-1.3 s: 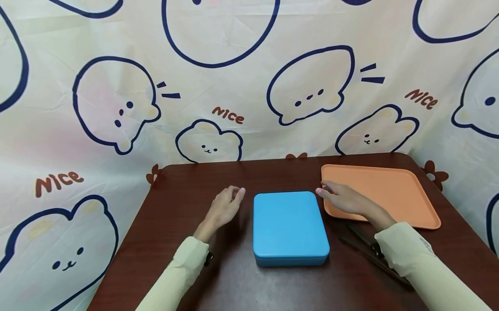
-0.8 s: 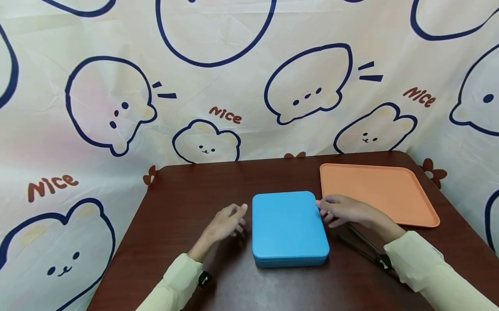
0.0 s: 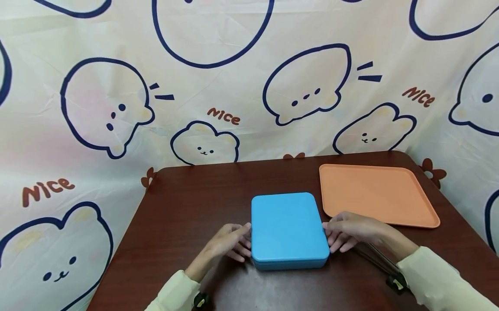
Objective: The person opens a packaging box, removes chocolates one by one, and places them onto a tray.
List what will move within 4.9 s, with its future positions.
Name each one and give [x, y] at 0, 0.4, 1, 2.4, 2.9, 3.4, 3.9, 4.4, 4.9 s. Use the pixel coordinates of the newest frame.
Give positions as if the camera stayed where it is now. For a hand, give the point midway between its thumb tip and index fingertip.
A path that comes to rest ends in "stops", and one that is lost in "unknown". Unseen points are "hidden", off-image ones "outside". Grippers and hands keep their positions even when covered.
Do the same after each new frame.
left hand: [247, 230] [249, 242] [250, 245] [250, 245] [250, 245] [250, 242] [249, 236] stops
right hand: [318, 232] [322, 240] [321, 242] [319, 238] [319, 237] [319, 235] [318, 232] stops

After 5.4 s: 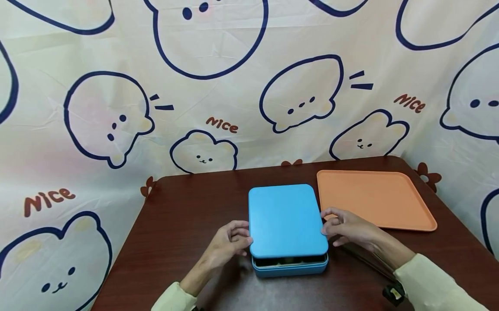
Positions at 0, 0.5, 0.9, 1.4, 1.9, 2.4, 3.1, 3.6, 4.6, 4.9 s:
blue square box lid: [287, 220] [286, 221] [287, 223] [287, 224] [288, 223] [289, 221] [288, 216] [287, 211] [276, 200] [277, 201]
left hand: [247, 231] [247, 227] [247, 226] [248, 226] [248, 225] [242, 222] [241, 216] [239, 212] [233, 210] [234, 208]
right hand: [315, 224] [315, 220] [315, 215] [316, 212] [314, 211] [315, 205] [314, 201] stops

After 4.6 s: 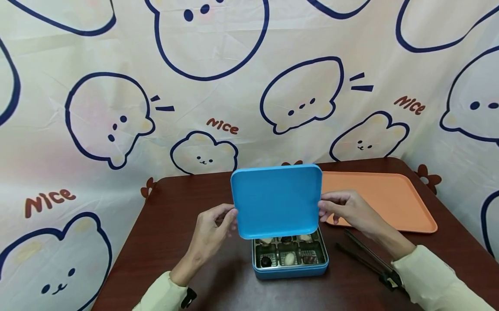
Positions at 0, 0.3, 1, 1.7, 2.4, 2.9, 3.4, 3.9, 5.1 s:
blue square box lid: [277, 201] [277, 203] [278, 205] [280, 211] [280, 213] [280, 214] [276, 211] [266, 204] [240, 194]
left hand: [234, 211] [235, 210] [235, 206] [237, 209] [237, 210] [238, 210] [234, 207] [226, 203] [204, 198]
right hand: [314, 202] [314, 202] [311, 200] [310, 202] [311, 204] [311, 204] [313, 209] [319, 217] [340, 245]

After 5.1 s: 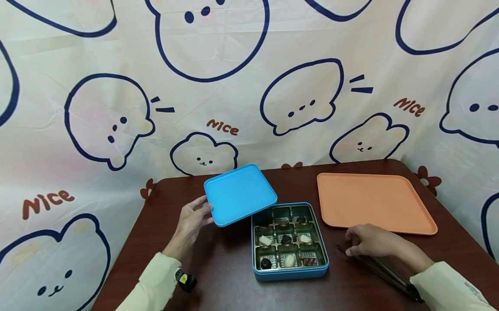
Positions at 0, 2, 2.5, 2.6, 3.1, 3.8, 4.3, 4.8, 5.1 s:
blue square box lid: [240, 195] [221, 200] [220, 201] [219, 200] [219, 203] stops
metal tongs: [378, 266] hidden [379, 266] [379, 265] [378, 260] [366, 241] [357, 227] [350, 220] [347, 218]
left hand: [204, 200] [190, 205] [189, 208] [188, 208] [188, 211] [188, 214] [185, 211] [209, 210] [231, 218]

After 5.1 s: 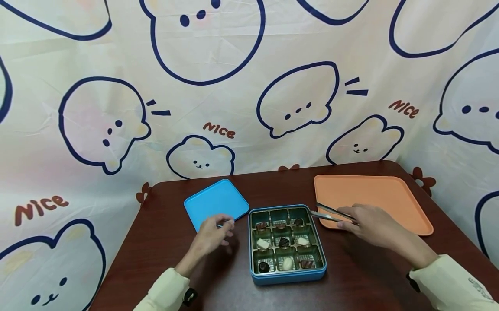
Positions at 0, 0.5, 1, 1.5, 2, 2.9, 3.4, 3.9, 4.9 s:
metal tongs: [345, 219] [343, 219] [336, 219] [335, 217] [329, 211] [321, 208] [317, 208] [312, 209] [308, 211]
left hand: [229, 221] [244, 234] stops
right hand: [331, 217] [332, 218] [327, 218] [324, 217] [320, 214] [314, 215] [315, 215] [313, 215] [307, 211]

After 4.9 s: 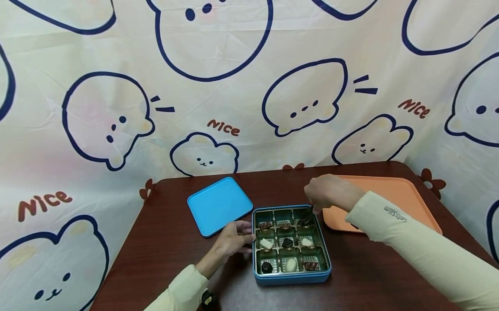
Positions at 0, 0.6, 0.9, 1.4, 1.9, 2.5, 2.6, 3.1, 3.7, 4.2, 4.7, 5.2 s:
metal tongs: [313, 213] [311, 212] [311, 213] [311, 213] [312, 213] [313, 214] [312, 213] [313, 211] [315, 208] [316, 202] [319, 194] [334, 186]
dark round chocolate: [302, 223] [302, 223] [302, 223] [302, 223] [302, 223] [303, 222] [304, 222] [304, 222] [304, 220] [303, 214] [306, 206] [320, 194]
right hand: [312, 212] [312, 213] [314, 215] [314, 216] [314, 215] [314, 214] [315, 214] [315, 214] [315, 210] [316, 205] [320, 198] [334, 187]

